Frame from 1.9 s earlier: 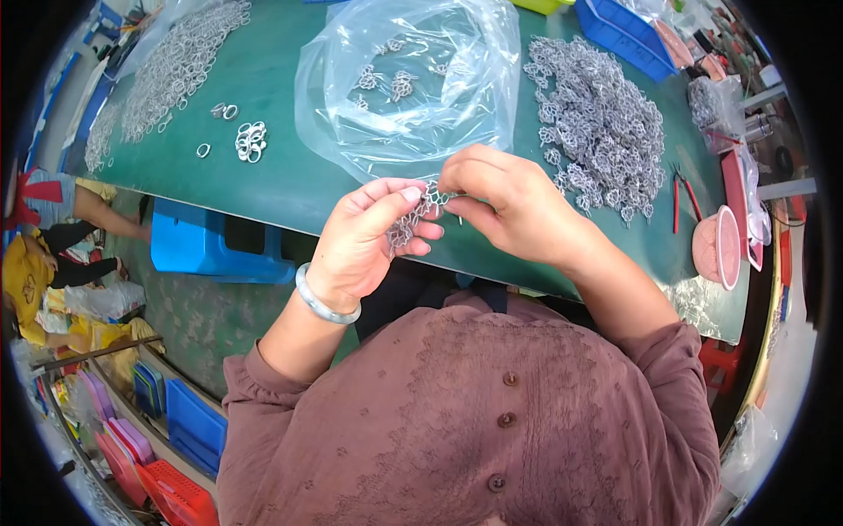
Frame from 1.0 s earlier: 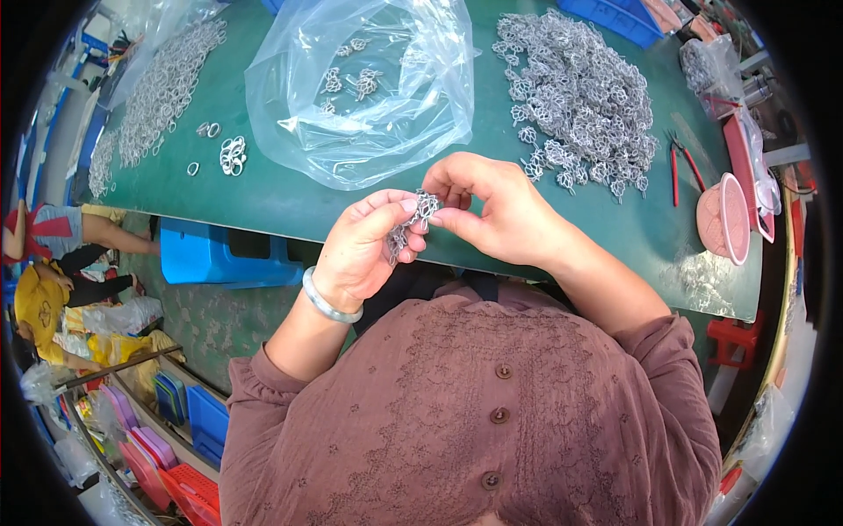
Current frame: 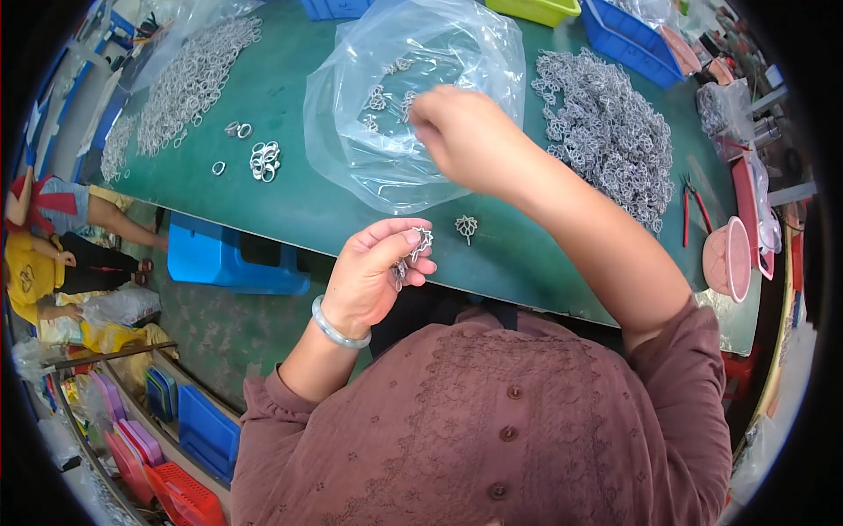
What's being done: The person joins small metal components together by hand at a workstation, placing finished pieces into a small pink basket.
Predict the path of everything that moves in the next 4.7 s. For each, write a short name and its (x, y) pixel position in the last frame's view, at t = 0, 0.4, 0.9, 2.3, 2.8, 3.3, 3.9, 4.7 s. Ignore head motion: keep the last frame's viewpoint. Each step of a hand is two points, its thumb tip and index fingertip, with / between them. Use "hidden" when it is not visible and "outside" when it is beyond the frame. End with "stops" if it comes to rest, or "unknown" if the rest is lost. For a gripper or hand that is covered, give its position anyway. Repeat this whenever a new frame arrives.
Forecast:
bunch of silver lotus-shaped metal pieces: (410, 258) (393, 251) (377, 221) (397, 242) (398, 240) (382, 246) (386, 250) (384, 258)
silver lotus-shaped metal piece: (408, 104) (409, 97) (410, 151) (424, 210) (422, 223) (424, 225) (421, 224) (412, 233)
left hand: (411, 233)/(423, 226) (394, 226)/(405, 216) (374, 195)/(390, 178) (399, 209)/(415, 197) (410, 212)/(416, 207) (383, 212)/(389, 209) (388, 217)/(394, 216) (389, 228)/(392, 228)
right hand: (428, 132)/(421, 124) (410, 110)/(408, 91) (424, 163)/(413, 137) (431, 221)/(428, 197) (427, 234)/(426, 216) (433, 235)/(431, 215) (428, 235)/(426, 214) (422, 240)/(418, 220)

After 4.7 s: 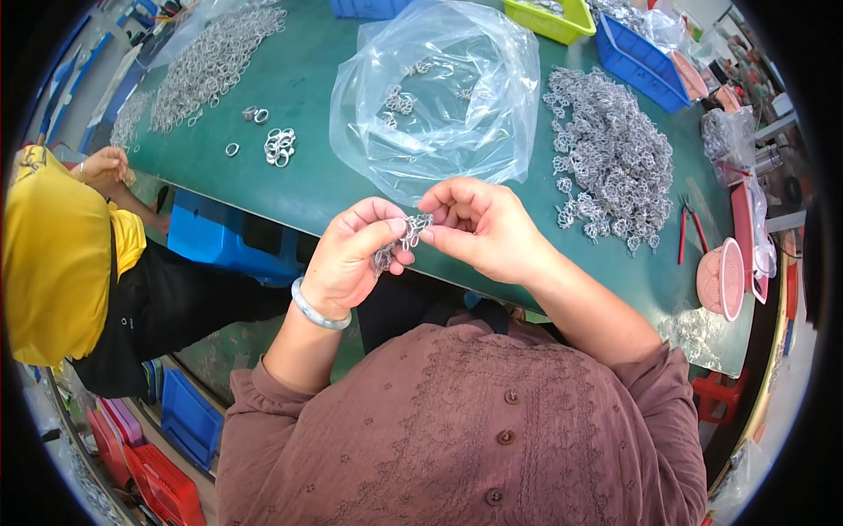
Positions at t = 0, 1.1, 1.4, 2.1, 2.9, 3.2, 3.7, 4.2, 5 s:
bunch of silver lotus-shaped metal pieces: (390, 249) (364, 256) (351, 242) (315, 212) (314, 194) (314, 186) (332, 189) stops
silver lotus-shaped metal piece: (419, 226) (393, 225) (383, 213) (318, 193) hidden hidden hidden (355, 166) (360, 164)
left hand: (397, 219)/(399, 220) (370, 217)/(387, 212) (353, 217)/(360, 211) (299, 204)/(319, 189) (218, 178)/(241, 150) (272, 161)/(319, 145) (319, 189)/(336, 142) (321, 191)/(343, 149) (318, 182)/(342, 159)
right hand: (428, 232)/(426, 214) (394, 224)/(397, 212) (386, 220)/(385, 201) (319, 202)/(321, 184) (232, 170)/(232, 148) (337, 171)/(318, 152) (355, 185)/(344, 168) (364, 173)/(353, 161) (365, 174)/(348, 163)

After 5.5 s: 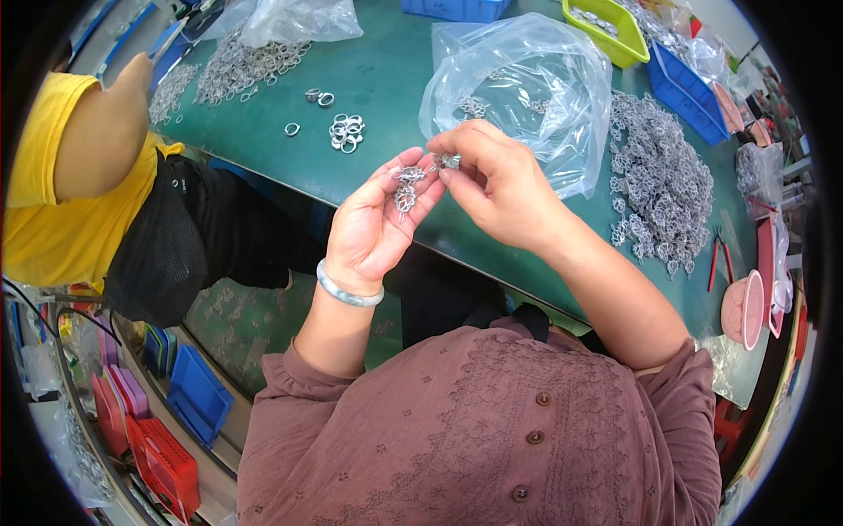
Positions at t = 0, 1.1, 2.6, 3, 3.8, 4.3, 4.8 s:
bunch of silver lotus-shaped metal pieces: (406, 188) (428, 184) (448, 183) (463, 201) (492, 239) (508, 244) (509, 242)
silver lotus-shaped metal piece: hidden (545, 234) (548, 236) (552, 238) (554, 228) (553, 222) (550, 218)
left hand: (393, 169)/(417, 153) (424, 162)/(448, 150) (446, 157)/(464, 148) unknown
right hand: (452, 174)/(441, 153) (578, 265)/(577, 252) (543, 256)/(542, 230) (546, 258)/(546, 232) (548, 256)/(547, 215) (549, 241)/(543, 216) (555, 232)/(547, 216)

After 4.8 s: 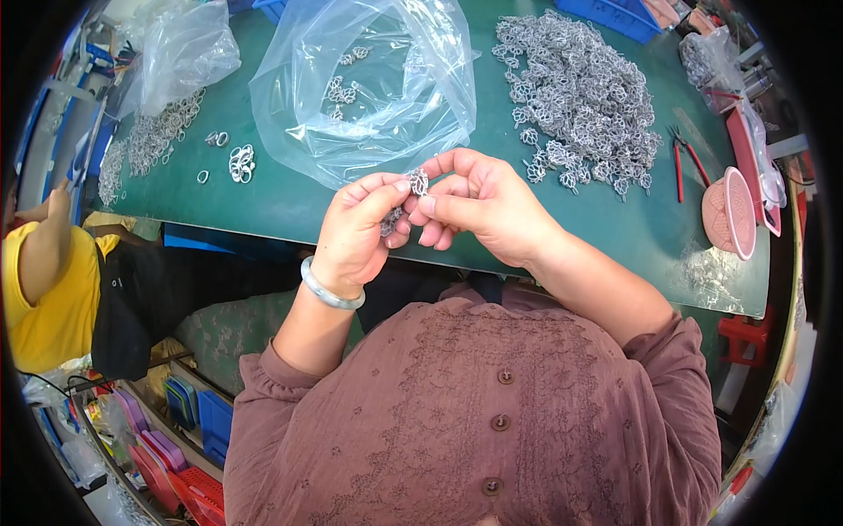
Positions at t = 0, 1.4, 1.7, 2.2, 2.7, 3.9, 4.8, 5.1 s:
bunch of silver lotus-shaped metal pieces: (391, 221) (390, 231) (393, 233) (383, 211) (389, 219) (363, 195) (321, 156) (358, 180)
silver lotus-shaped metal piece: (418, 183) (414, 189) (418, 191) (416, 188) (421, 192) (734, 179) hidden hidden
silver lotus-shaped metal piece: hidden hidden hidden hidden hidden (619, 185) (619, 185) (602, 181)
left hand: (402, 180)/(412, 189) (403, 190)/(420, 185) (411, 195)/(423, 183) (416, 203)/(419, 173) (422, 212)/(421, 172) (364, 159)/(388, 146) (316, 135)/(338, 119) (350, 145)/(368, 145)
right hand: (425, 196)/(423, 181) (426, 207)/(418, 180) (433, 207)/(423, 182) (435, 198)/(426, 177) (434, 192)/(429, 194) (731, 184)/(734, 167) (628, 194)/(630, 179) (607, 191)/(609, 190)

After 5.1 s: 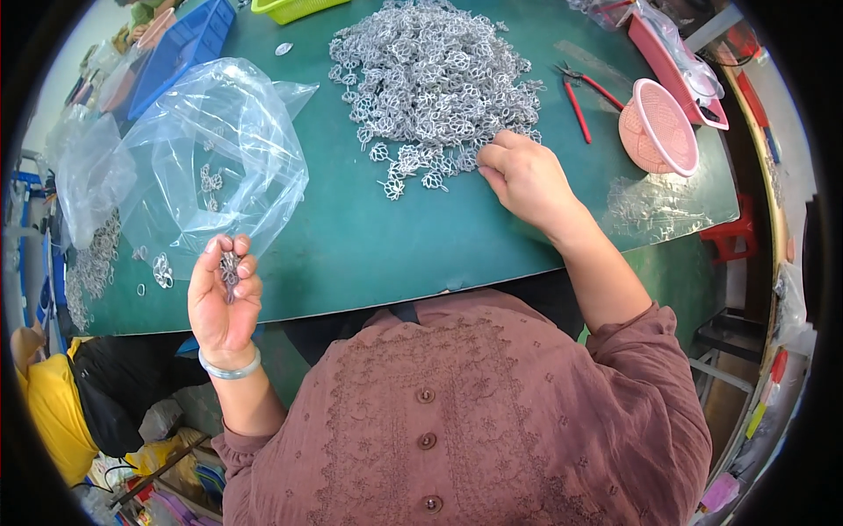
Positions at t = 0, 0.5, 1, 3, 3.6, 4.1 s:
bunch of silver lotus-shaped metal pieces: (229, 271) (266, 275) (270, 285) (260, 296) (288, 292) (351, 268)
silver lotus-shaped metal piece: (481, 160) (455, 168) (450, 173) (459, 204) (459, 204) hidden
silver lotus-shaped metal piece: hidden hidden hidden (432, 156) (422, 166) (369, 222)
left hand: (212, 244)/(226, 237) (259, 252)/(262, 231) (264, 262)/(269, 242) (247, 266)/(259, 255) (282, 257)/(295, 245) (357, 227)/(367, 223)
right hand: (489, 169)/(492, 166) (469, 181)/(458, 164) (469, 167)/(470, 164) (443, 159)/(437, 150) (430, 163)/(431, 166) (376, 215)/(388, 232)

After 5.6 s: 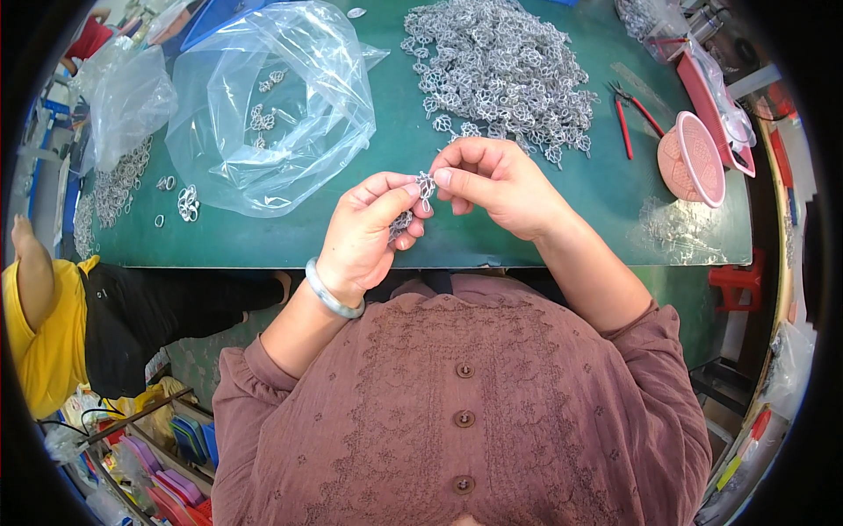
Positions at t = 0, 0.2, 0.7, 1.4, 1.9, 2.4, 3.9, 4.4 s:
bunch of silver lotus-shaped metal pieces: (400, 222) (401, 222) (399, 219) (398, 216) (399, 216) (398, 222) (255, 141) (282, 121)
left hand: (412, 184)/(422, 186) (411, 184)/(420, 187) (410, 180)/(415, 188) (407, 179)/(414, 188) (405, 180)/(410, 186) (404, 184)/(420, 172) (237, 130)/(254, 118) (233, 131)/(246, 117)
right hand: (440, 174)/(434, 180) (440, 174)/(434, 181) (442, 172)/(438, 179) (440, 174)/(439, 182) (429, 193)/(432, 190) (439, 186)/(439, 178) (540, 101)/(536, 87) (499, 81)/(492, 78)

